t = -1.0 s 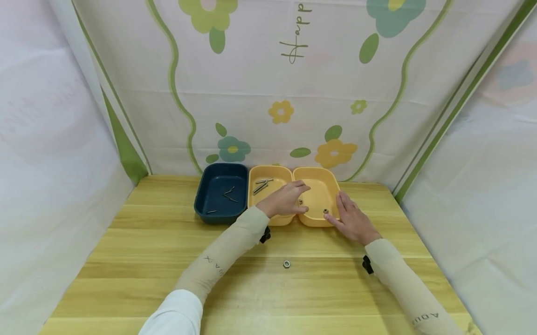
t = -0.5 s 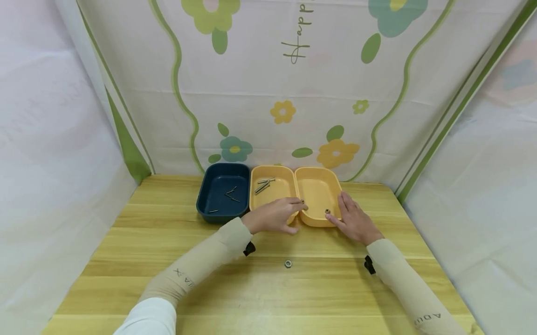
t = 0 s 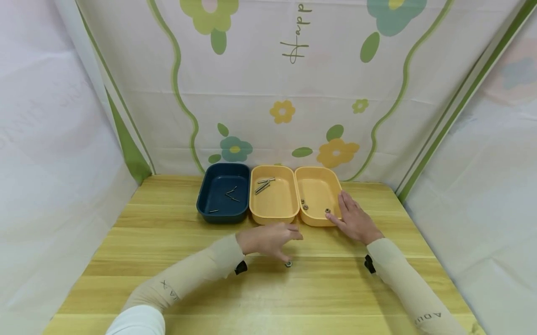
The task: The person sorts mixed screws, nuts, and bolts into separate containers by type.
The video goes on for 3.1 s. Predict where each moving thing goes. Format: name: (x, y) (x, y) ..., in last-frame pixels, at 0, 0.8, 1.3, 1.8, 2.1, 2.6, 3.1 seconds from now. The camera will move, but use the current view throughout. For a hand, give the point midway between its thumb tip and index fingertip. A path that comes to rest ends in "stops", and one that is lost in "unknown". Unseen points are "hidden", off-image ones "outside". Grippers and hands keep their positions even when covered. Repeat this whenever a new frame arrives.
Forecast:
large silver hex nut: (288, 264) (287, 265) (287, 269) (294, 246) (298, 231) (308, 212) hidden
left hand: (298, 252) (289, 273) (286, 277) (294, 253) (299, 238) (309, 217) unknown

